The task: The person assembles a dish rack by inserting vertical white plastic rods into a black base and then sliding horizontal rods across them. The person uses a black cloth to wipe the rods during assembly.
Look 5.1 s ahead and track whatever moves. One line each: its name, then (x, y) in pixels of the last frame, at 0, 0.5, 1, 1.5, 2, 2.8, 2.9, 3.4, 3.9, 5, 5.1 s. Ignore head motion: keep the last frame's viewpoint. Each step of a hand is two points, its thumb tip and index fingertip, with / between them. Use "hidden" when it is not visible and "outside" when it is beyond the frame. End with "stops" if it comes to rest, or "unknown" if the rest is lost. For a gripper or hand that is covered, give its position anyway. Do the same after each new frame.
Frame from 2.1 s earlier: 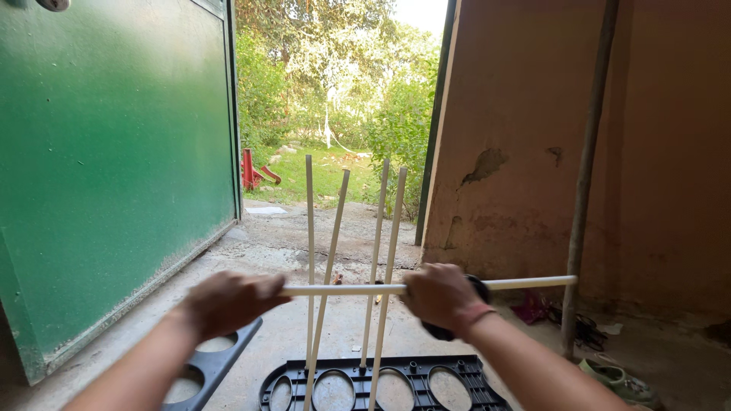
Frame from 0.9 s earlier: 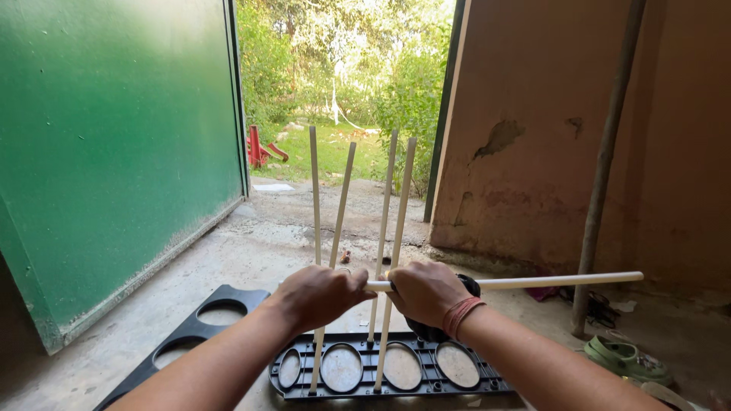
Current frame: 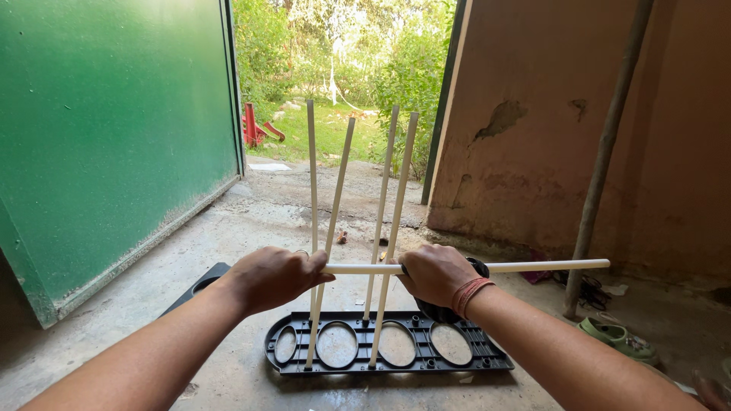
white plastic rod: (428, 268) (417, 273) (400, 277) (394, 278) (385, 279) (375, 284) (374, 283) (370, 287) (368, 286) (359, 290) (358, 291)
crumpled black plastic bag: (455, 293) (458, 298) (466, 299) (469, 299) (474, 299) (482, 301) (483, 301) (485, 304) (489, 304) (498, 307) (498, 307)
left hand: (329, 278)/(307, 273) (318, 281)/(293, 276) (302, 286)/(278, 282) (294, 288)/(270, 282) (285, 290)/(261, 284) (274, 293)/(249, 292) (273, 295)/(254, 284) (267, 298)/(242, 293) (263, 297)/(238, 291) (256, 301)/(236, 294) (257, 301)/(236, 295)
right hand: (394, 271)/(415, 280) (402, 278)/(420, 283) (408, 279)/(427, 286) (414, 280)/(430, 287) (416, 279)/(431, 286) (424, 281)/(440, 289) (425, 282)/(438, 290) (431, 285)/(441, 290) (433, 286)/(444, 291) (441, 288)/(451, 294) (442, 290)/(453, 295)

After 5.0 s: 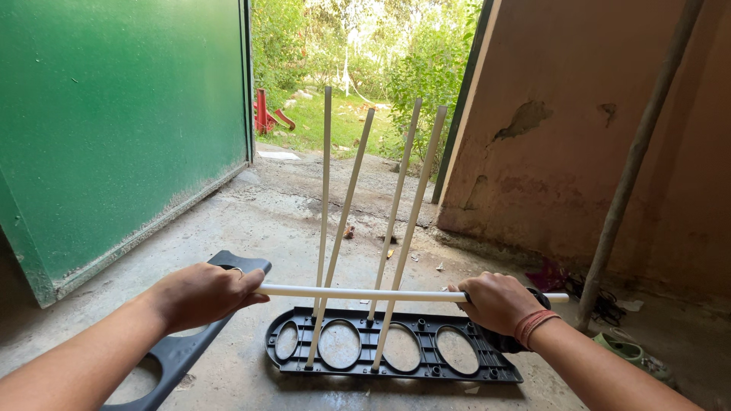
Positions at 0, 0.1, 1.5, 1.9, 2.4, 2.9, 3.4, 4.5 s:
white plastic rod: (371, 295) (370, 295) (363, 298) (437, 287) (503, 285) (490, 284) (469, 282) (422, 285)
crumpled black plastic bag: (517, 322) (517, 322) (525, 328) (504, 298) (461, 310) (470, 311) (475, 310) (491, 312)
left hand: (263, 300)/(241, 291) (264, 300)/(242, 292) (260, 302)/(232, 291) (335, 299)/(313, 288) (394, 299)/(394, 274) (380, 287)/(352, 279) (356, 290)/(328, 283) (312, 291)/(287, 284)
right hand: (457, 297)/(467, 304) (457, 299)/(469, 305) (469, 305)/(472, 308) (429, 289)/(450, 300) (393, 287)/(408, 289) (404, 286)/(423, 289) (413, 286)/(431, 289) (431, 290)/(441, 290)

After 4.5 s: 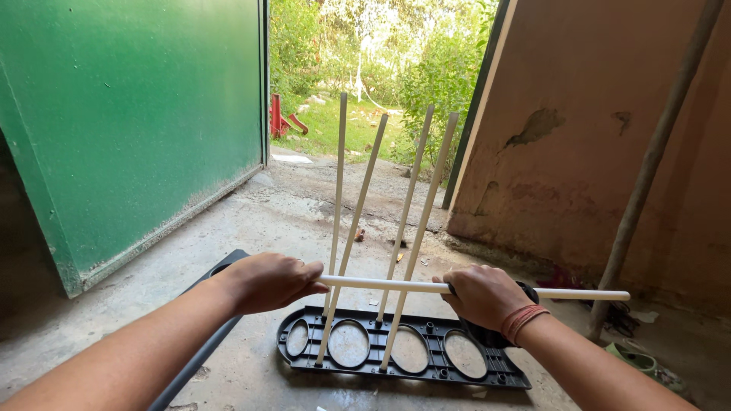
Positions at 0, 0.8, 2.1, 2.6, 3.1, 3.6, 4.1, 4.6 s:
white plastic rod: (432, 288) (399, 299) (360, 304) (338, 318) (405, 316) (516, 249) (547, 100) (267, 98)
crumpled black plastic bag: (500, 317) (519, 329) (538, 337) (559, 347) (573, 349) (507, 280) (521, 158) (353, 176)
left hand: (325, 290)/(300, 282) (287, 307)/(262, 300) (252, 307)/(229, 299) (230, 321)/(213, 318) (264, 319)/(245, 307) (399, 271)/(376, 270) (412, 202)/(418, 194) (315, 266)/(324, 296)
right hand: (441, 293)/(451, 293) (457, 303)/(458, 301) (481, 309)/(479, 307) (501, 316)/(506, 319) (523, 322)/(523, 323) (428, 255)/(451, 261) (394, 163)/(410, 167) (279, 231)/(278, 224)

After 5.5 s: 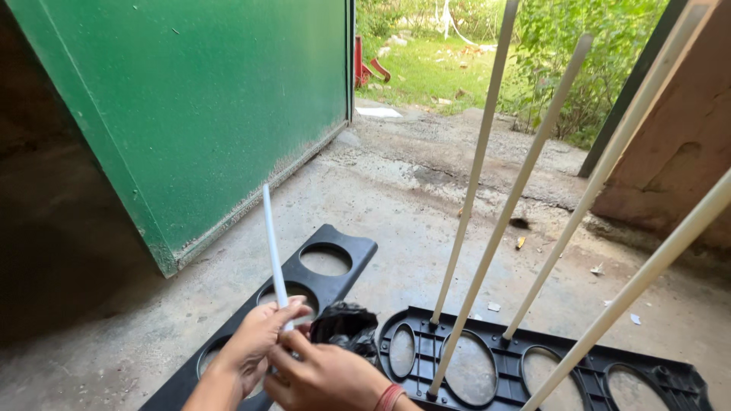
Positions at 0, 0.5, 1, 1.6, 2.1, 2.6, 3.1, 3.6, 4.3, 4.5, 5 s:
white plastic rod: (280, 285) (248, 291) (185, 293) (180, 281) (192, 281) (161, 287) (147, 305) (165, 293) (165, 284) (165, 293) (273, 225)
crumpled black plastic bag: (345, 331) (388, 356) (446, 325) (451, 330) (454, 334) (448, 347) (446, 347) (446, 346) (446, 343) (446, 345) (446, 323)
left hand: (296, 302)/(304, 312) (250, 304)/(251, 312) (168, 314)/(166, 310) (161, 298)/(163, 293) (182, 296)/(182, 285) (141, 307)/(136, 292) (137, 313)/(133, 299) (146, 312)/(144, 295) (151, 308)/(150, 289) (157, 309)/(155, 291) (274, 288)/(293, 283)
right hand: (284, 372)/(283, 369) (409, 383)/(400, 372) (489, 364)/(458, 332) (493, 366)/(462, 335) (491, 370)/(463, 340) (482, 365)/(463, 349) (472, 363)/(459, 346) (469, 364)/(454, 346) (481, 364)/(455, 349) (479, 361)/(454, 347) (481, 359)/(453, 332)

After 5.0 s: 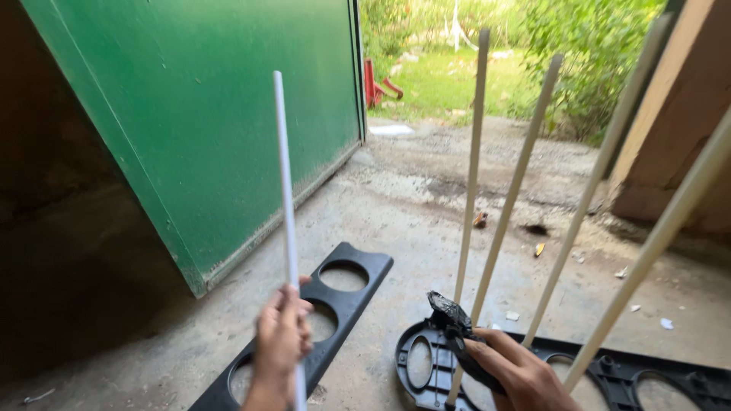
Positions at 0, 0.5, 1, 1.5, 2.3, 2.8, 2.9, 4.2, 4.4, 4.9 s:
white plastic rod: (290, 240) (374, 120) (492, 136) outside outside (726, 269) (725, 274) outside outside outside
crumpled black plastic bag: (459, 331) (522, 291) (517, 403) outside stops
left hand: (292, 298)/(310, 293) (392, 293)/(411, 278) (460, 314)/(475, 285) outside/(628, 381) outside/(512, 386) outside/(508, 392) outside/(508, 388) outside/(512, 408) stops
right hand: (493, 366)/(463, 339) (550, 361)/(541, 310) outside outside (696, 290)/(693, 289) (693, 275)/(695, 275) (698, 276)/(700, 278) (690, 293)/(695, 289) (699, 293)/(702, 289) (703, 293)/(707, 291)

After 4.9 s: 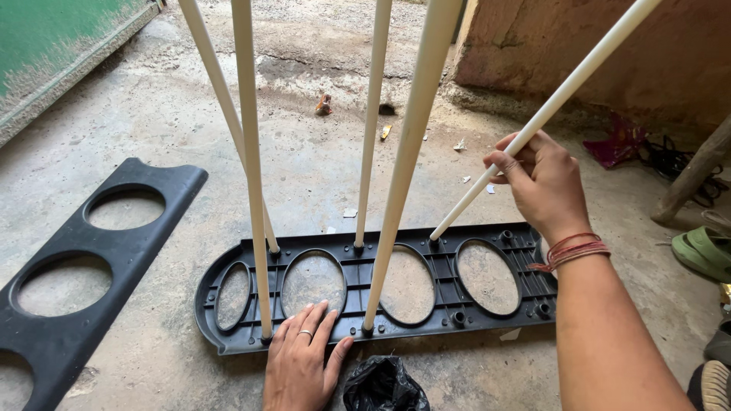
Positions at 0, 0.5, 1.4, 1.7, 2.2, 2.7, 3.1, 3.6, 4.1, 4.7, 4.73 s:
white plastic rod: (554, 103) (535, 98) (507, 112) (508, 114) (496, 117) (495, 109) (501, 109) (498, 111) stops
white plastic rod: (252, 148) (252, 148) (252, 148) (252, 148) (252, 148) (252, 148) (157, 185) (152, 182) (164, 178) stops
left hand: (348, 341)/(328, 312) (347, 340)/(327, 308) (346, 317)/(310, 278) (342, 311)/(303, 271) (339, 303)/(313, 264) (297, 274)/(232, 231) (262, 259)/(278, 295) (251, 247)/(271, 298) (249, 240)/(271, 288) stops
right hand: (493, 155)/(498, 152) (478, 158)/(488, 152) (468, 163)/(473, 147) (471, 161)/(473, 150) (463, 168)/(461, 158) (463, 168)/(462, 147) (468, 167)/(467, 155) (468, 165)/(471, 157) (458, 185)/(458, 175) (458, 181)/(464, 168) (457, 182)/(462, 169)

